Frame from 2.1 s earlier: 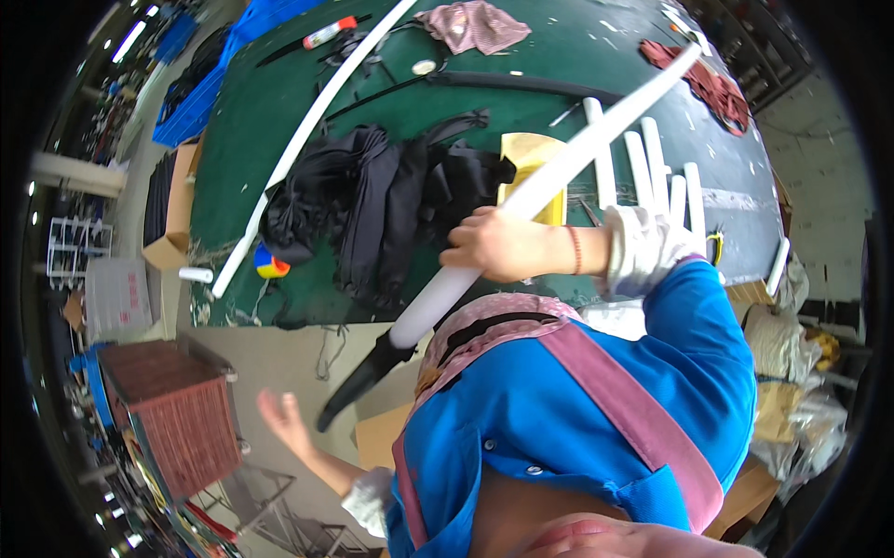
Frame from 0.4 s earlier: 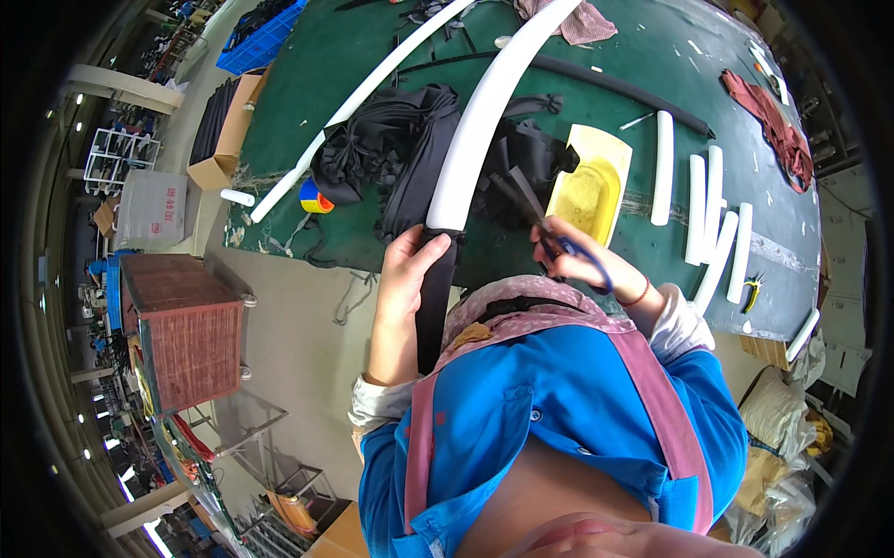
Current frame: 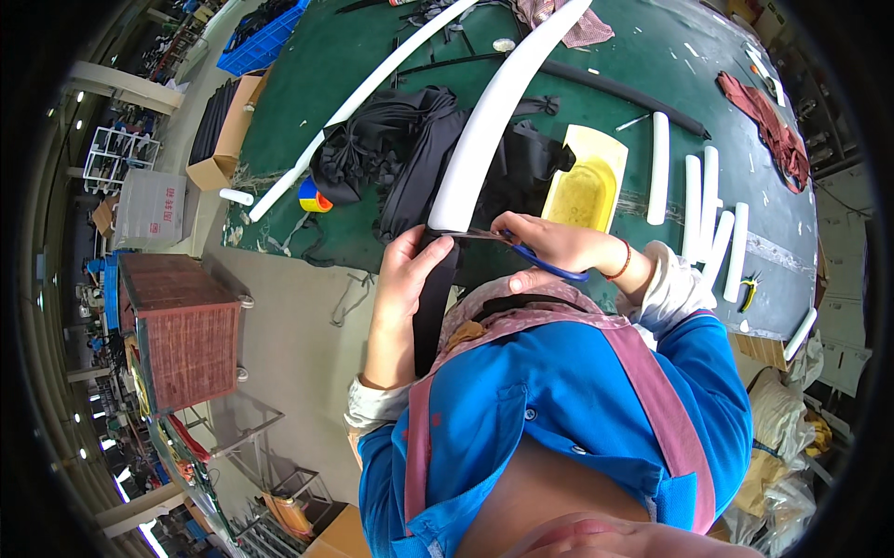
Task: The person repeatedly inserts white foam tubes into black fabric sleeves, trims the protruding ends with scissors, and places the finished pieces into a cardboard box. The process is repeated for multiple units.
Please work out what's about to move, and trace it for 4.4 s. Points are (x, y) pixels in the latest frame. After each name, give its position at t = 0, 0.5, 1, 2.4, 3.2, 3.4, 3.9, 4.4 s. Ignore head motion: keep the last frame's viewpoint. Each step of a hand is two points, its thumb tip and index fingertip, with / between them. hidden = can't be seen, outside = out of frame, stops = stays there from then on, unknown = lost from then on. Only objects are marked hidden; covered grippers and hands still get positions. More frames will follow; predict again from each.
long white foam tube: (490, 112) (494, 115) (480, 135) (632, 96) (619, 94) stops
black fabric sleeve: (432, 310) (428, 316) (437, 325) (413, 348) (424, 267) (428, 266) (426, 252) (420, 258)
blue-handled scissors: (514, 244) (513, 248) (523, 282) (656, 256) stops
left hand: (444, 238)/(449, 232) (445, 247)/(454, 241) (427, 204)/(484, 210) (383, 341)/(437, 300) (437, 215)/(409, 166) (196, 140)/(211, 112) (391, 210)/(379, 190) (374, 225)/(379, 202)
right hand: (512, 292)/(497, 234) (502, 286)/(490, 242) (514, 309)/(503, 286) (646, 212)/(637, 208) (423, 308)/(415, 294) (429, 317)/(427, 302) (428, 300)/(423, 284) (426, 301)/(418, 280)

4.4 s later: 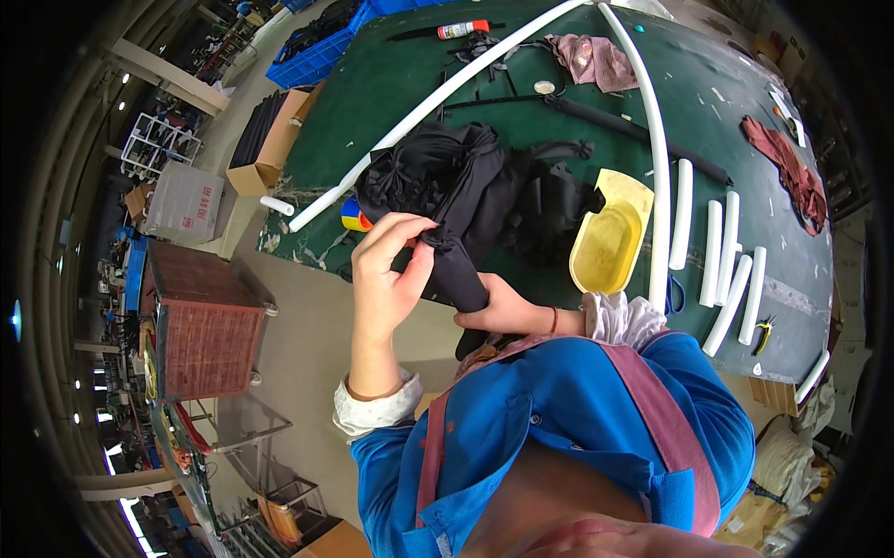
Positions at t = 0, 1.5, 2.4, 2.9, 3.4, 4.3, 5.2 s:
long white foam tube: (661, 153) (661, 153) (661, 153) (661, 153) (661, 153) (733, 257) (678, 277)
black fabric sleeve: (460, 279) (451, 283) (439, 317) (395, 519) hidden hidden hidden
left hand: (424, 243)/(431, 223) (432, 259)/(418, 225) (450, 334)/(417, 319) (418, 463)/(392, 462) (474, 280)/(465, 265) (457, 256)/(463, 240) (447, 311)/(459, 298)
right hand: (459, 321)/(454, 301) (442, 324)/(450, 294) (472, 350)/(444, 336) (543, 286)/(536, 270) (670, 287)/(658, 274) (610, 312)/(608, 279) (472, 303)/(482, 299)

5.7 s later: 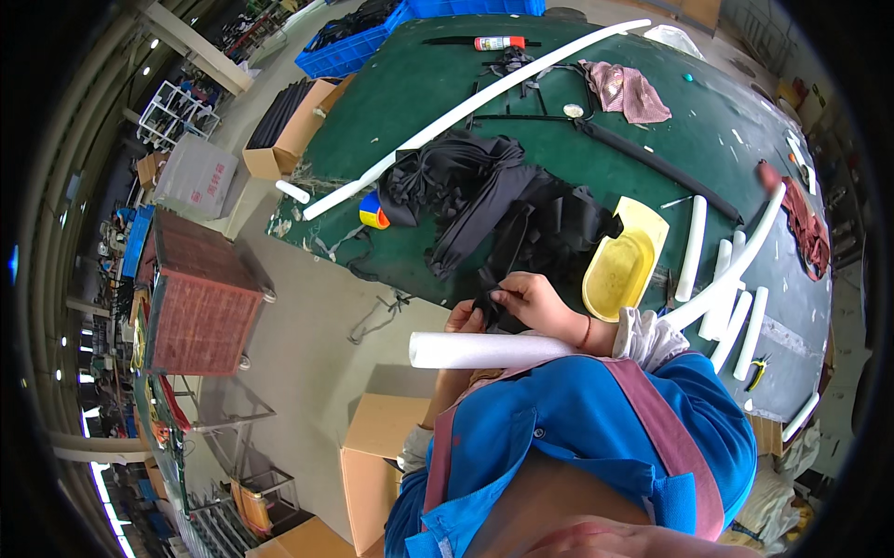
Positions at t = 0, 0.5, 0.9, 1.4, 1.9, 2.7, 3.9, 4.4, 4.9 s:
long white foam tube: (691, 308) (694, 307) (694, 307) (690, 308) (694, 328) (694, 336) (699, 341) (675, 340) (670, 337)
black fabric sleeve: (494, 286) (502, 297) (497, 289) (483, 289) (423, 243) (452, 257) (465, 243) (421, 259) (447, 237)
left hand: (475, 308)/(477, 303) (492, 306)/(486, 304) (481, 299)/(472, 312) (475, 298)/(467, 293) (391, 255)/(381, 258) (454, 269)/(444, 267) (463, 273)/(468, 266) (430, 243)/(439, 234) (454, 225)/(483, 222)
right hand: (498, 297)/(500, 295) (502, 283)/(501, 288) (497, 299)/(501, 291) (496, 307)/(492, 288) (511, 315)/(487, 277) (471, 273)/(464, 260) (485, 273)/(489, 257) (454, 277)/(458, 264) (494, 281)/(503, 266)

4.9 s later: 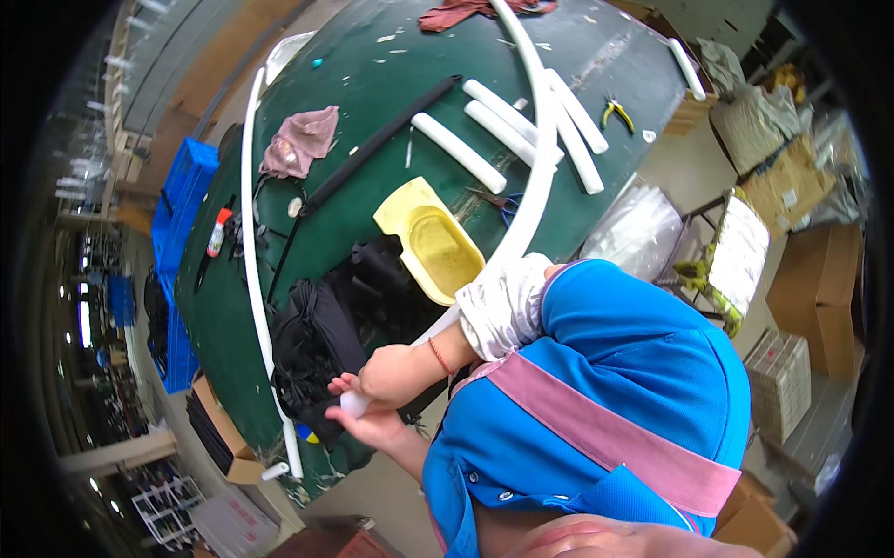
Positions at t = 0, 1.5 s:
long white foam tube: (521, 234) (484, 222)
black fabric sleeve: (330, 423) (244, 416)
left hand: (322, 412)/(330, 386) (263, 397)/(272, 389)
right hand: (381, 404)/(373, 387) (350, 385)/(349, 376)

